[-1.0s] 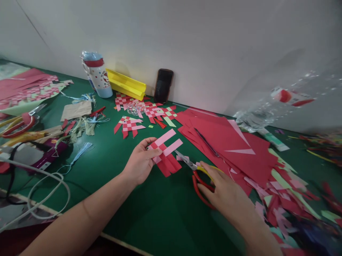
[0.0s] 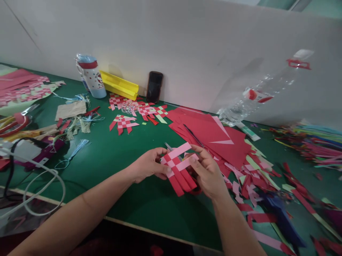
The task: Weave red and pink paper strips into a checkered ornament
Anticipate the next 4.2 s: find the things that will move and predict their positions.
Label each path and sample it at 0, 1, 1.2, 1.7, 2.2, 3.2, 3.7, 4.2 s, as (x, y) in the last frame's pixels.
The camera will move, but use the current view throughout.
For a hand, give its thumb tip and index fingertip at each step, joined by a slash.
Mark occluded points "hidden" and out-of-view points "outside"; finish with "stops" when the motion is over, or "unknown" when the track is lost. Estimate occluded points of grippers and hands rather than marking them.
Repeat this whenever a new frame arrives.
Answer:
red and pink woven paper ornament: (177, 166) (169, 163) (168, 161) (169, 162) (168, 160) (171, 157) (171, 161) (172, 160)
left hand: (175, 170)/(171, 157) (176, 162)/(173, 151) (174, 159)/(170, 150) (173, 155)/(168, 153) (173, 153)/(169, 151) (174, 161)/(169, 145) (173, 162)/(168, 158) (175, 162)/(169, 149)
right hand: (191, 155)/(190, 147) (179, 163)/(176, 163) (178, 163)/(177, 164) (178, 162)/(177, 163) (180, 165)/(179, 163) (181, 164)/(180, 163) (183, 165)/(181, 165) (186, 163)/(185, 161)

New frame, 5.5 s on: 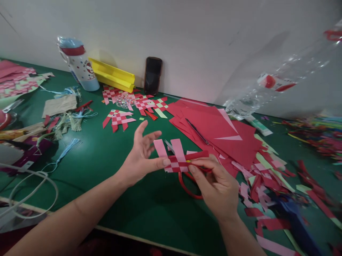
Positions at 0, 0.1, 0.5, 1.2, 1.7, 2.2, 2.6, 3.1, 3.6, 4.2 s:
red and pink woven paper ornament: (177, 161) (177, 161) (171, 162) (167, 159) stops
left hand: (170, 160)/(148, 123) (173, 164)/(155, 130) (177, 167)/(170, 141) (176, 161)/(169, 143) (174, 159)/(168, 143) (178, 163)/(170, 144) (177, 160)/(170, 146) stops
right hand: (191, 166)/(191, 164) (191, 166)/(191, 164) (183, 168)/(182, 166) (181, 165)/(182, 164) (179, 167)/(176, 165) (180, 164)/(180, 164) (181, 165)/(180, 165) (179, 167)/(176, 164) (179, 167)/(175, 163) (183, 165)/(181, 164)

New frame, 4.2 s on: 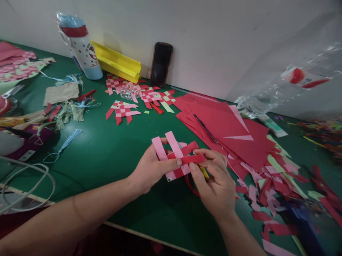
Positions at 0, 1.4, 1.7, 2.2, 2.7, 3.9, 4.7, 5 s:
red and pink woven paper ornament: (176, 158) (153, 132) (148, 128) (158, 132) (160, 135) stops
scissors with red and yellow handles: (196, 170) (215, 160) (212, 150) (191, 160) (189, 162) stops
left hand: (185, 159)/(177, 143) (157, 129)/(153, 124) (155, 126)/(149, 121) (163, 130)/(155, 122) (166, 134)/(160, 125) (166, 135)/(161, 128) stops
right hand: (192, 164)/(190, 163) (218, 174)/(225, 162) (196, 165)/(212, 136) (190, 166)/(191, 149) (187, 167)/(189, 151) stops

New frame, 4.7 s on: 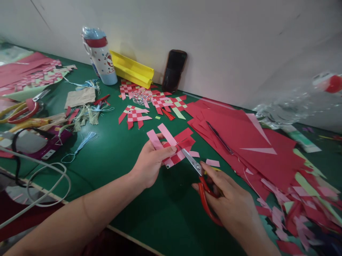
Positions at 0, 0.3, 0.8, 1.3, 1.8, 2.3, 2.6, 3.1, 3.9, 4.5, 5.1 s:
red and pink woven paper ornament: (170, 146) (170, 146) (171, 145) (173, 147) (190, 190) (193, 191) (196, 187) (204, 176) (201, 176) (196, 176) (186, 152)
scissors with red and yellow handles: (203, 176) (203, 176) (213, 172) (209, 171) (214, 180) (214, 180) (214, 180) (214, 180) (214, 180) (214, 180) (208, 174)
left hand: (179, 145)/(175, 135) (179, 146)/(175, 136) (177, 143)/(172, 135) (179, 149)/(172, 132) (197, 197)/(200, 166) (200, 202)/(202, 164) (200, 209)/(200, 158) (193, 174)/(186, 145) (191, 162)/(182, 142) (197, 178)/(188, 151) (190, 167)/(185, 155)
right hand: (199, 180)/(201, 162) (199, 180)/(202, 162) (204, 177)/(209, 159) (214, 183)/(211, 165) (230, 183)/(216, 176) (204, 189)/(205, 200) (204, 186)/(205, 195) (214, 183)/(207, 191) (204, 185)/(207, 202) (210, 181)/(201, 196) (218, 180)/(218, 176)

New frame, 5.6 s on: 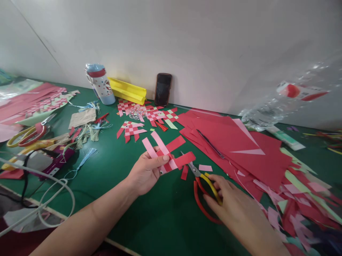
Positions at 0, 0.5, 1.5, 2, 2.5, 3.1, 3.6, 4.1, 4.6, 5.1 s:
red and pink woven paper ornament: (165, 156) (157, 149) stops
scissors with red and yellow handles: (198, 176) (215, 173) (191, 179) stops
left hand: (170, 156)/(166, 152) (161, 147)/(157, 146) (163, 149)/(159, 142) (163, 149)/(159, 140) (163, 148)/(160, 139) (164, 150)/(160, 143) (163, 149)/(160, 144) (163, 149)/(161, 145) (164, 149)/(161, 142) (163, 149)/(161, 145)
right hand: (210, 192)/(208, 179) (208, 187)/(218, 161) (192, 188)/(192, 167) (193, 187)/(192, 169) (192, 188)/(192, 168) (194, 187)/(192, 168) (195, 187)/(193, 168) (194, 187)/(193, 167) (194, 188)/(192, 168) (192, 189)/(190, 170)

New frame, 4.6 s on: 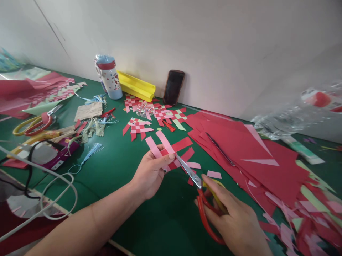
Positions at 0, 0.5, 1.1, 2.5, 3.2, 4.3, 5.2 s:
scissors with red and yellow handles: (201, 188) (201, 188) (203, 188) (203, 188) (202, 188) (203, 188) (222, 182)
right hand: (203, 196)/(202, 175) (201, 197)/(200, 177) (204, 198)/(202, 176) (203, 199)/(203, 176) (202, 199)/(201, 177) (203, 198)/(202, 176) (216, 192)/(223, 174)

